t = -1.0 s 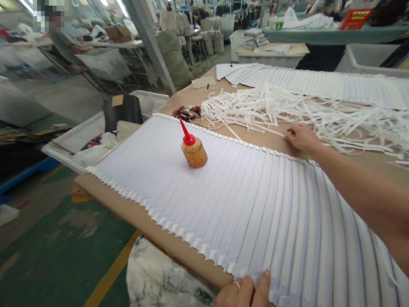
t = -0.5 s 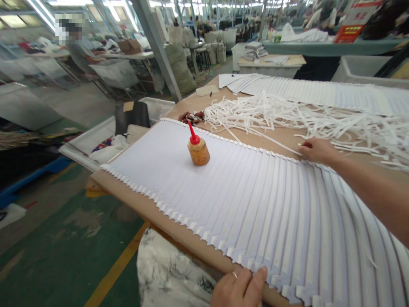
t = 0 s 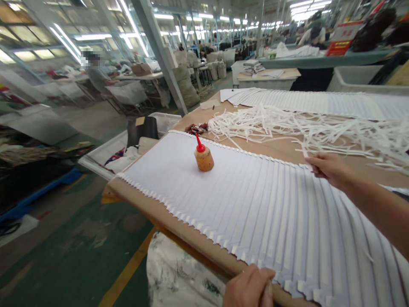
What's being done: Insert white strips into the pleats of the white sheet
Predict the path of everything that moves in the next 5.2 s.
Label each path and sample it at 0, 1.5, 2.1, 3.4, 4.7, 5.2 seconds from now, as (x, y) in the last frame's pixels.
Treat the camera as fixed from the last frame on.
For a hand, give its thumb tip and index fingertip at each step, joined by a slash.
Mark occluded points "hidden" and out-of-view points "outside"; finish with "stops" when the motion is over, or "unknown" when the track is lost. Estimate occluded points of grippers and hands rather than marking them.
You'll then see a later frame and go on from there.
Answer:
thin white strip: (300, 147) (265, 235) (264, 227) (263, 204) (263, 206) (263, 208)
right hand: (299, 162)/(310, 169) (266, 236)/(270, 241) (264, 229)/(269, 233) (274, 169)/(277, 170) (275, 165)/(275, 167) (308, 150)/(310, 153)

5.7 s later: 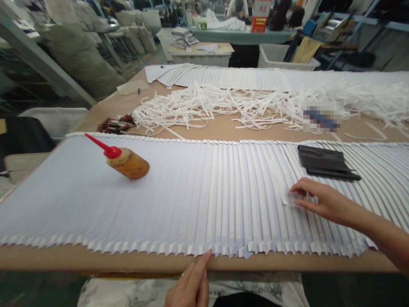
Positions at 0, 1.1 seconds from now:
right hand: (296, 197)/(294, 193) (284, 208)/(280, 208)

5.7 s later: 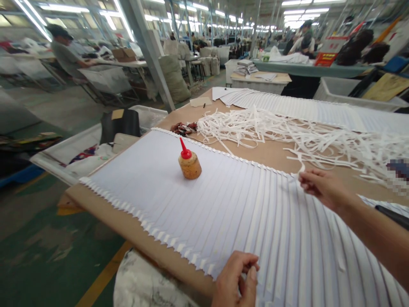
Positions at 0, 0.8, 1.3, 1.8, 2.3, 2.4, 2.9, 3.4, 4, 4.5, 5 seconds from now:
thin white strip: (300, 164) (279, 289) (243, 253) (240, 245) (246, 227) (246, 218) (246, 212) (245, 210) (245, 211) (251, 220) (251, 220)
left hand: (255, 265)/(261, 263) outside outside (229, 295)/(236, 274) (228, 292)/(235, 270) (226, 291)/(235, 271) (222, 293)/(234, 270) (219, 292)/(233, 270) (217, 295)/(233, 270) unknown
right hand: (296, 171)/(300, 184) outside (244, 254)/(249, 259) (243, 246)/(246, 250) (256, 205)/(260, 206) (257, 197)/(261, 198) (256, 188)/(260, 188) (259, 170)/(261, 171) (259, 169)/(260, 170) (300, 157)/(298, 159) (302, 163)/(305, 169)

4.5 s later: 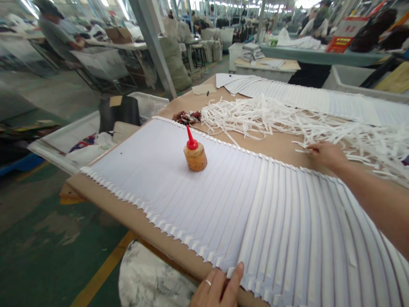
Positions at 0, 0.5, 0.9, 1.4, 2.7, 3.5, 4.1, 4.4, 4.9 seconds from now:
thin white strip: hidden (306, 156) (320, 173) (309, 275) (243, 230) (249, 202) (248, 202) (248, 203) (251, 204)
right hand: (311, 151)/(308, 153) (313, 157)/(315, 164) (323, 171)/(323, 175) (273, 278)/(279, 284) (243, 236)/(246, 239) (254, 192)/(257, 193) (261, 163)/(263, 164) (261, 160)/(262, 162) (285, 152)/(285, 153)

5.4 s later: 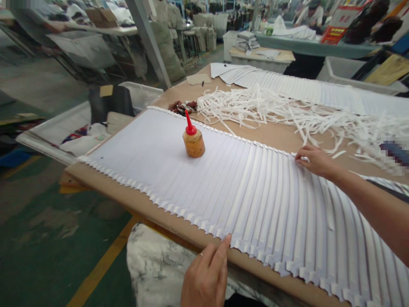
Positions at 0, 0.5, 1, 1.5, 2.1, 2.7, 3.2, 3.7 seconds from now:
thin white strip: (303, 158) (288, 232) (264, 227) (232, 207) (231, 206) (236, 184) (236, 181) (235, 181)
left hand: (220, 261)/(229, 237) (254, 240)/(259, 255) (230, 244)/(231, 258) (217, 250)/(224, 241) (221, 241)/(225, 225) (218, 240)/(224, 226) (213, 242)/(223, 225) (212, 238)/(221, 223)
right hand: (297, 160)/(297, 161) (270, 253)/(266, 261) (236, 233)/(242, 237) (233, 210)/(236, 215) (231, 210)/(235, 214) (242, 175)/(245, 176) (245, 166)/(247, 167) (248, 149)/(252, 150)

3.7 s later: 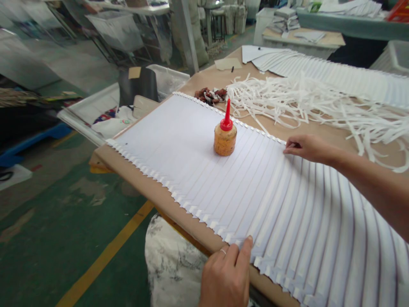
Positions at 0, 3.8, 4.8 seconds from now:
thin white strip: (268, 189) (253, 191) (253, 191)
flat black folded piece: hidden (354, 193) (292, 194)
left hand: (242, 258)/(251, 239) outside (263, 290)/(269, 269)
right hand: (283, 152)/(287, 153) (344, 188)/(327, 179) (286, 202)/(281, 200)

